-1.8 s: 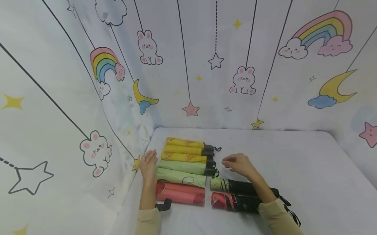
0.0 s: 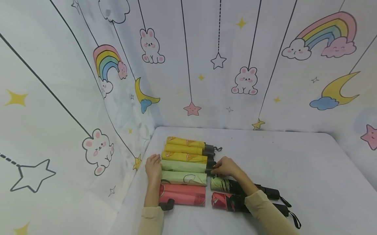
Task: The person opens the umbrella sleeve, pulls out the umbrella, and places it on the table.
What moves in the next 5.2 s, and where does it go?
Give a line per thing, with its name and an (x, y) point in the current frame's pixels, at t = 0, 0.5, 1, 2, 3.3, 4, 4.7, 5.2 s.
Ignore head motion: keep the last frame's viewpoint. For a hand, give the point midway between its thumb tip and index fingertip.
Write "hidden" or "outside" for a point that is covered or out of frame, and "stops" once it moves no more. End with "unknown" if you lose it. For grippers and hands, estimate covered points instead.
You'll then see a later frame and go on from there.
green and black folding umbrella: (210, 172) (208, 171) (207, 169) (207, 167) (211, 167) (214, 167) stops
right hand: (214, 173) (213, 171) (210, 168) (211, 165) (218, 167) (224, 166) (228, 167) (231, 167)

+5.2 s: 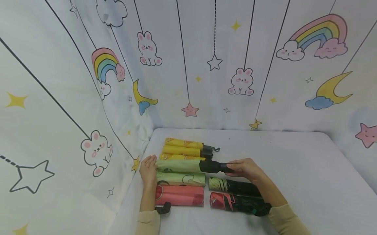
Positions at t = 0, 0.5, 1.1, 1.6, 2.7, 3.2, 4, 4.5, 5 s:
green and black folding umbrella: (214, 167) (216, 167) (218, 167) (220, 168) (226, 167) (231, 168) (236, 170) (239, 172) (241, 175)
right hand: (228, 166) (232, 166) (235, 167) (238, 167) (253, 167) (258, 169) (265, 172) (269, 175) (272, 177)

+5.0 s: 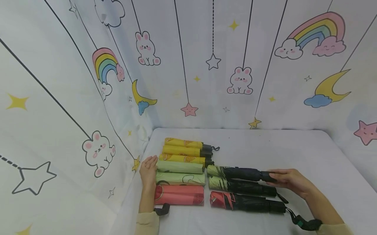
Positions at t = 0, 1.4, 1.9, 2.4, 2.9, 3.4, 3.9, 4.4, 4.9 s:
left hand: (154, 162) (155, 162) (154, 159) (153, 156) (154, 154) (156, 155) stops
right hand: (271, 175) (270, 176) (266, 169) (254, 164) (237, 162) (223, 161) (216, 161) (212, 162) (211, 162)

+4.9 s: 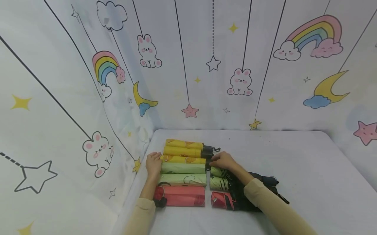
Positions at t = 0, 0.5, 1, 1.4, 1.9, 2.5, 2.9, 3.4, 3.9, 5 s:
right hand: (212, 163) (211, 163) (210, 163) (209, 160) (208, 158) (211, 157) (213, 156) (214, 157) (216, 157) (222, 156)

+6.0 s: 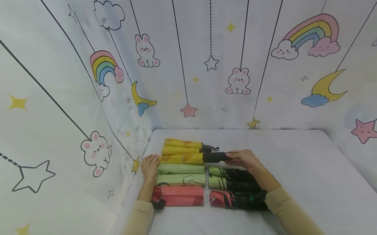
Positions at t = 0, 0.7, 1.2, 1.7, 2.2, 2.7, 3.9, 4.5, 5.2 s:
yellow and black folding umbrella: (216, 157) (217, 157) (218, 157) (220, 157) (221, 157) (223, 158) (227, 158) (231, 158) (235, 158)
right hand: (228, 155) (231, 155) (233, 154) (235, 154) (238, 154) (243, 154) (250, 156) (256, 156) (263, 158)

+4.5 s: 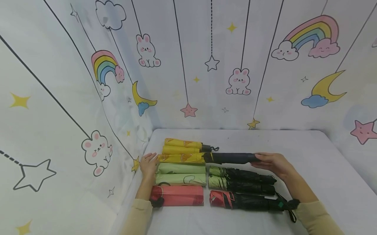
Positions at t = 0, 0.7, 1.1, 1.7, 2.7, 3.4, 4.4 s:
yellow and black folding umbrella: (232, 158) (235, 159) (238, 160) (240, 163) stops
left hand: (155, 157) (154, 157) (153, 157) (154, 158) (152, 155) (153, 152) (160, 150)
right hand: (256, 156) (263, 159) (266, 161) (266, 163) (267, 166) (253, 156) (225, 152)

